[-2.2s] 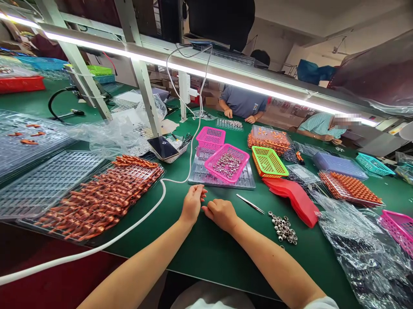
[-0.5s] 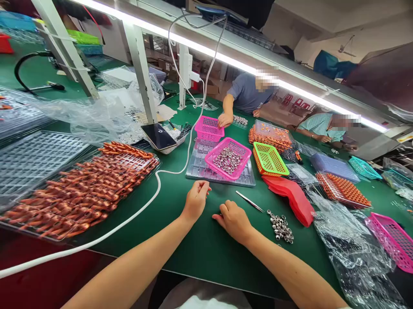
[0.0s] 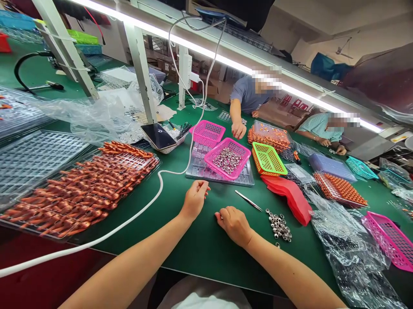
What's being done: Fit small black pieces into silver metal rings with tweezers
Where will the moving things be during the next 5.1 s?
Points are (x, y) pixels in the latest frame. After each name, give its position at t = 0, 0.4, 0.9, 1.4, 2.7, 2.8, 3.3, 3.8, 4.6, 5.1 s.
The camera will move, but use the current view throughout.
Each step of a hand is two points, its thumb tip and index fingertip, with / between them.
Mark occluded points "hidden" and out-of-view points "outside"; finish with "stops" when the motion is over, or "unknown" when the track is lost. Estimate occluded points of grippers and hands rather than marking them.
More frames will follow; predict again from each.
metal tweezers: (248, 201) (248, 201) (248, 201) (248, 201) (248, 201) (248, 201) (249, 206) (274, 240) (327, 271) (326, 274)
silver metal ring: hidden hidden (227, 220) (228, 218) (279, 244) stops
left hand: (209, 181)/(208, 186) (209, 181)/(208, 186) (211, 184)/(210, 187) (213, 189)/(213, 187) (243, 214)/(242, 211) (245, 205)/(245, 201) (244, 208)/(241, 210) (277, 246)/(267, 244) (272, 249)/(275, 245) (274, 247)/(275, 247)
right hand: (217, 214)/(222, 219) (219, 207)/(222, 214) (234, 149)/(234, 152) (228, 224)/(222, 218) (307, 270)/(302, 265) (304, 264)/(301, 258) (286, 255)/(284, 244) (281, 243)/(277, 227) (314, 261)/(313, 260) (308, 262)/(309, 259)

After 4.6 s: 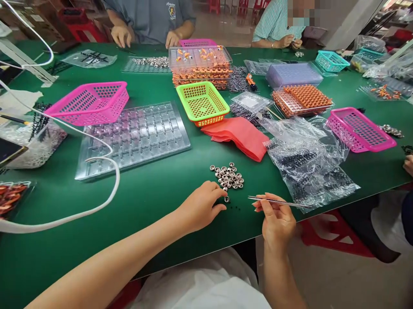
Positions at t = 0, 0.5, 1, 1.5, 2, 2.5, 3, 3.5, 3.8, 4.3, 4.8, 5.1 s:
metal tweezers: (277, 202) (277, 205) (268, 212) (237, 222) (235, 222) (234, 223) (234, 225) (231, 226) (229, 227) (231, 227) (242, 240) (227, 249)
silver metal ring: (226, 199) (226, 199) (201, 204) (200, 204) (200, 206) (201, 206) (201, 204) (201, 204) (201, 204) (201, 204) (201, 208) (200, 215)
left hand: (223, 205)/(227, 198) (226, 202)/(229, 200) (202, 206)/(205, 204) (205, 209)/(206, 203) (206, 211)/(208, 205) (205, 211)/(207, 206) (205, 209)/(207, 206) (204, 208)/(207, 205) (204, 209)/(206, 206) (205, 209)/(206, 206) (205, 212)/(207, 209) (206, 219)/(209, 216)
right hand: (263, 200)/(266, 195) (258, 202)/(262, 196) (249, 208)/(251, 204) (221, 220)/(219, 213) (219, 219)/(215, 213) (218, 219)/(214, 213) (218, 219)/(215, 213) (216, 220)/(212, 212) (215, 220)/(211, 213) (216, 220)/(212, 213) (232, 219)/(221, 211) (219, 226)/(209, 223)

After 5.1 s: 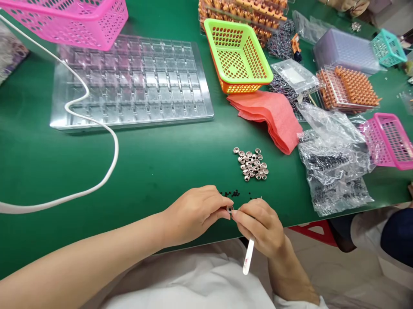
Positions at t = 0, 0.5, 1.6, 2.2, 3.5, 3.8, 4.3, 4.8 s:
metal tweezers: (251, 246) (247, 245) (249, 251) (250, 250) (261, 249) (282, 237) (307, 236) (307, 225)
silver metal ring: (230, 209) (229, 215) (231, 219) (231, 220) (233, 215) (205, 173) (196, 169) (196, 169)
left hand: (232, 212)/(234, 208) (233, 218)/(235, 216) (229, 220)/(236, 223) (230, 219)/(235, 224) (232, 217)/(236, 217) (205, 176)/(208, 173) (236, 188)/(234, 183) (242, 181)/(242, 182)
right hand: (239, 218)/(231, 215) (240, 226)/(230, 220) (243, 233)/(229, 226) (244, 236)/(229, 227) (243, 222)/(238, 222) (259, 205)/(261, 202) (290, 209)/(288, 206) (293, 210)/(284, 206)

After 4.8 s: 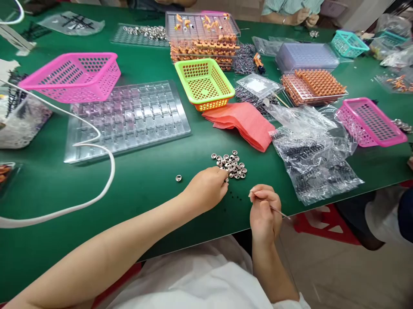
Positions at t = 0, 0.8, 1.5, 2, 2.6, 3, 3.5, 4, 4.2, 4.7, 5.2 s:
metal tweezers: (276, 210) (250, 196) (246, 203) (246, 203) (247, 203) (245, 203) (247, 204) (234, 210) (231, 209) (232, 210) (233, 213)
silver metal ring: (226, 180) (196, 190) (199, 190) (198, 190) (198, 191) stops
left hand: (223, 182)/(224, 183) (203, 193)/(204, 191) (202, 194)/(204, 193) (203, 193)/(205, 193) (203, 195)/(203, 195) (203, 195)/(203, 195) (202, 195)/(205, 194) (202, 200)/(203, 198) (200, 199)/(206, 195) (205, 202)/(207, 194) (203, 199)/(202, 195)
right hand: (264, 198)/(255, 196) (238, 195)/(242, 189) (236, 202)/(234, 198) (235, 200)/(233, 199) (235, 200)/(234, 197) (234, 200)/(232, 196) (236, 201)/(233, 198) (223, 208)/(222, 204) stops

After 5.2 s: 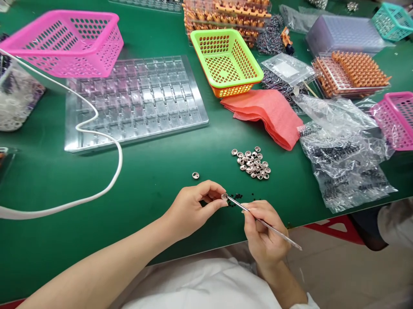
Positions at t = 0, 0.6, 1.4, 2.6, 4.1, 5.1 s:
metal tweezers: (264, 223) (260, 224) (260, 225) (281, 253) (251, 254) (250, 251)
silver metal ring: (225, 197) (224, 196) (224, 196) (228, 205) (231, 225) (232, 224)
left hand: (225, 202)/(224, 197) (225, 201)/(224, 198) (225, 200)/(224, 196) (229, 210)/(229, 207) (234, 226)/(236, 226) (230, 225)/(234, 227)
right hand: (247, 214)/(250, 213) (243, 215)/(246, 213) (243, 216)/(245, 214) (257, 225)/(248, 215) (243, 240)/(231, 233) (245, 242)/(229, 235)

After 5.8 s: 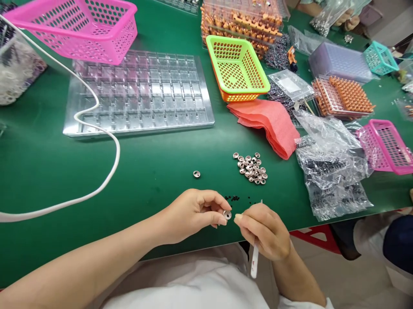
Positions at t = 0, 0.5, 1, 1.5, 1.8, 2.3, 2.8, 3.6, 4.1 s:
metal tweezers: (256, 247) (260, 245) (287, 238) (317, 227) (302, 220) (277, 216) (271, 211) (266, 216) (271, 222)
silver metal ring: (227, 215) (226, 210) hidden hidden hidden (137, 195) stops
silver metal ring: (236, 155) (236, 155) (236, 155) (236, 155) (236, 155) (224, 193) (222, 191) (224, 192) (226, 197)
left hand: (228, 221)/(228, 216) (226, 213)/(227, 210) (199, 176)/(201, 165) (233, 158)/(239, 152) (233, 158)/(236, 155) (222, 194)/(230, 191) (220, 194)/(228, 190) (221, 194)/(225, 194) (221, 197)/(228, 197)
right hand: (242, 224)/(235, 218) (246, 222)/(242, 216) (266, 216)/(273, 212) (318, 230)/(299, 210) (301, 221)/(290, 207) (261, 211)/(264, 210) (255, 207)/(258, 203) (249, 209)/(250, 207) (251, 213)/(258, 211)

